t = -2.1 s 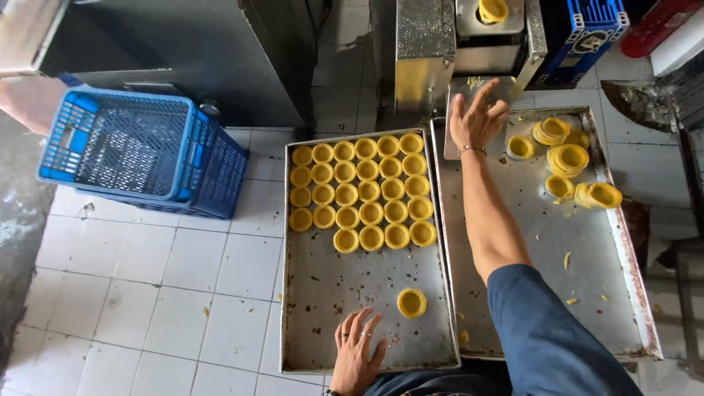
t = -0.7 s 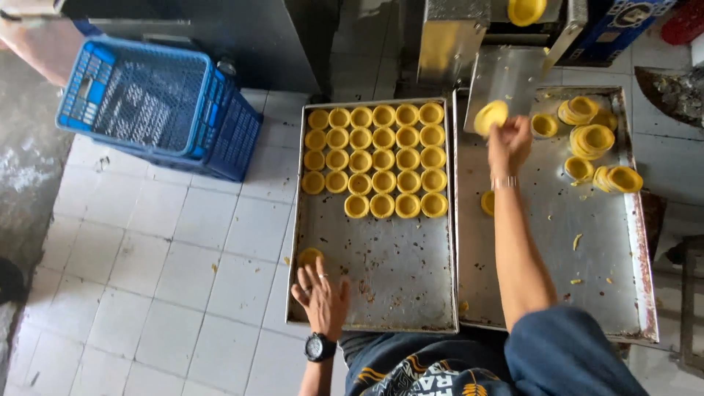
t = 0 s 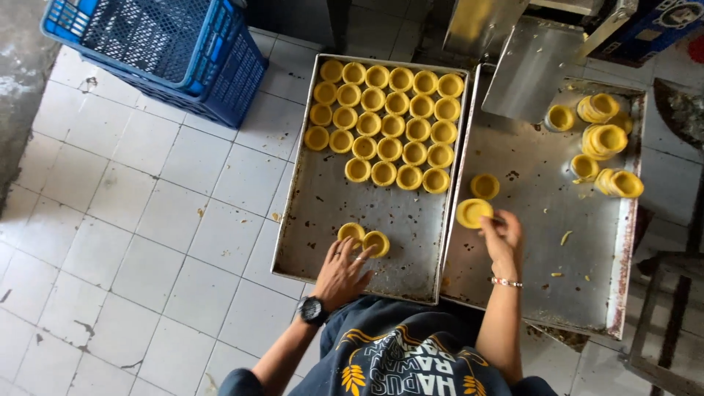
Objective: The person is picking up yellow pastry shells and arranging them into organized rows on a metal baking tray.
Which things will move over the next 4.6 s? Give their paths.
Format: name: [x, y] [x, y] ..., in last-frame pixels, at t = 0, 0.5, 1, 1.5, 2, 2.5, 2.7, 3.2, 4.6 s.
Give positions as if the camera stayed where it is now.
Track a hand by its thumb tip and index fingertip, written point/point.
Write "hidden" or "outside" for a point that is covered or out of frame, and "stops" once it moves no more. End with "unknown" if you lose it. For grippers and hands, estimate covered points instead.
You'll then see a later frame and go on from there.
yellow pastry shell: [351, 234] [307, 182] [312, 158] stops
yellow pastry shell: [484, 186] [487, 188] [401, 238] [430, 207] [434, 206] stops
yellow pastry shell: [375, 244] [334, 180] [335, 163] stops
yellow pastry shell: [474, 212] [370, 227] [370, 227] [397, 208] [407, 201] [413, 201] stops
yellow pastry shell: hidden hidden [555, 43] [555, 43] [555, 43] [518, 53] [513, 53] [460, 149] [386, 198]
left hand: [371, 271]/[372, 247] [339, 201]/[328, 178] [352, 195]/[345, 181] [411, 247]/[414, 217] [433, 238]/[427, 217] [393, 260]/[391, 235] [388, 259]/[388, 237] [395, 255]/[390, 232] [401, 245]/[402, 218]
right hand: [481, 218]/[489, 214] [490, 185]/[500, 185] [402, 256]/[400, 244] [429, 222]/[434, 214] [490, 145]/[500, 138] [526, 58]/[535, 61] [518, 50]/[525, 50] [465, 142]/[470, 133] unknown

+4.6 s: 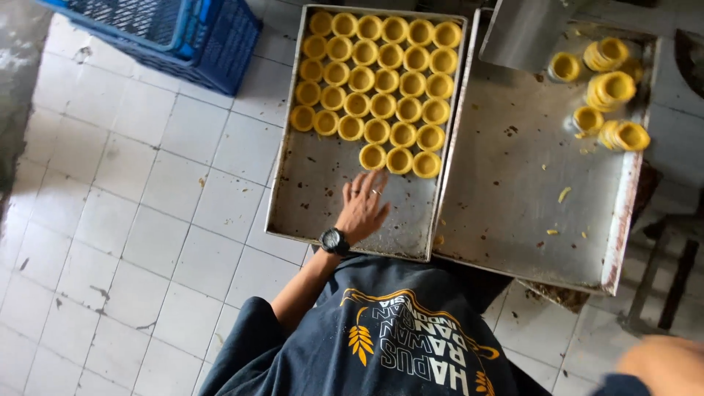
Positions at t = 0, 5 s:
left hand: [388, 205]/[387, 176] [394, 229]/[397, 211]

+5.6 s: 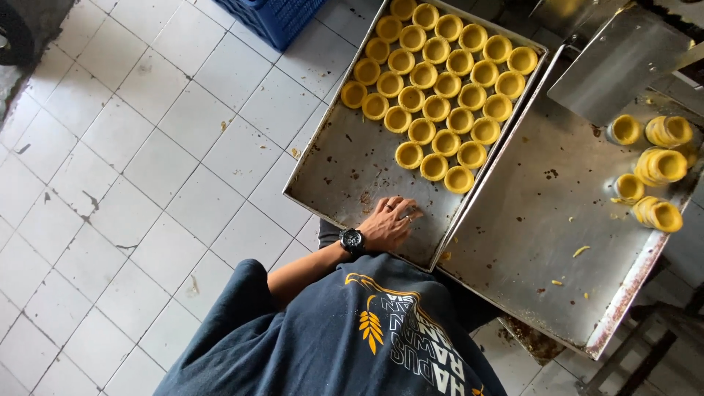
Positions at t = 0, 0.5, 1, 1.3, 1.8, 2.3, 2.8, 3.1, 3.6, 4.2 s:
yellow pastry shell: hidden hidden hidden outside outside [599, 175] [482, 214] [419, 236] [411, 229] [375, 166]
yellow pastry shell: hidden hidden hidden hidden hidden outside outside outside [533, 174] [444, 210]
left hand: [410, 231]/[420, 213] [410, 231]/[421, 213] [408, 230]/[416, 216] [401, 233]/[400, 227] [405, 231]/[412, 223] [405, 233]/[414, 224] [406, 234]/[418, 209] [406, 235]/[418, 220] [376, 213]/[377, 202] [380, 196]/[379, 178]

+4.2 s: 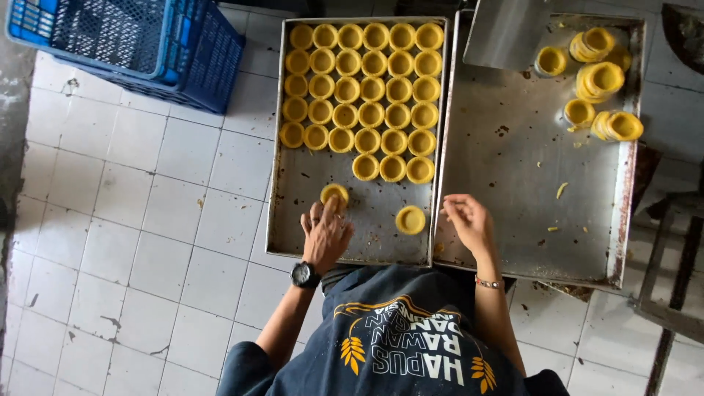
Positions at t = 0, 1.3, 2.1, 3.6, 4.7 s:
yellow pastry shell: [334, 197] [339, 165] stops
yellow pastry shell: [410, 220] [410, 220] [397, 228] [283, 172] [289, 161]
yellow pastry shell: hidden [484, 100] [458, 174] [310, 170] [314, 163]
yellow pastry shell: hidden [475, 107] [457, 163] [415, 217] [415, 217]
yellow pastry shell: hidden hidden hidden outside [468, 150]
left hand: [351, 223]/[342, 207] [375, 235]/[374, 237] [385, 251]/[390, 235] [320, 190]/[309, 168] [361, 236]/[355, 213]
right hand: [445, 201]/[445, 197] [467, 166]/[473, 163] [465, 168]/[475, 172] [456, 166]/[455, 180] [472, 152]/[484, 148]

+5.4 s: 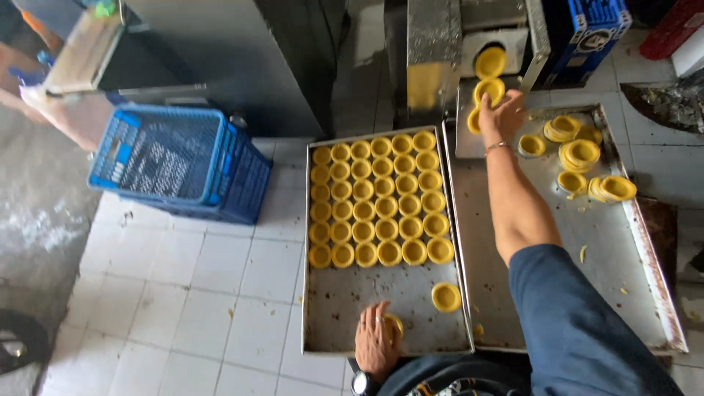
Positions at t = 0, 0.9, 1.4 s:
yellow pastry shell: [391, 327] [397, 331] [354, 308]
yellow pastry shell: [477, 121] [477, 121] [480, 258]
yellow pastry shell: [488, 92] [403, 309] [387, 306]
left hand: [396, 327]/[389, 303] [402, 339]/[402, 324] [383, 335]/[374, 308]
right hand: [488, 96]/[506, 98] [470, 236]/[472, 235] [498, 263]/[506, 257]

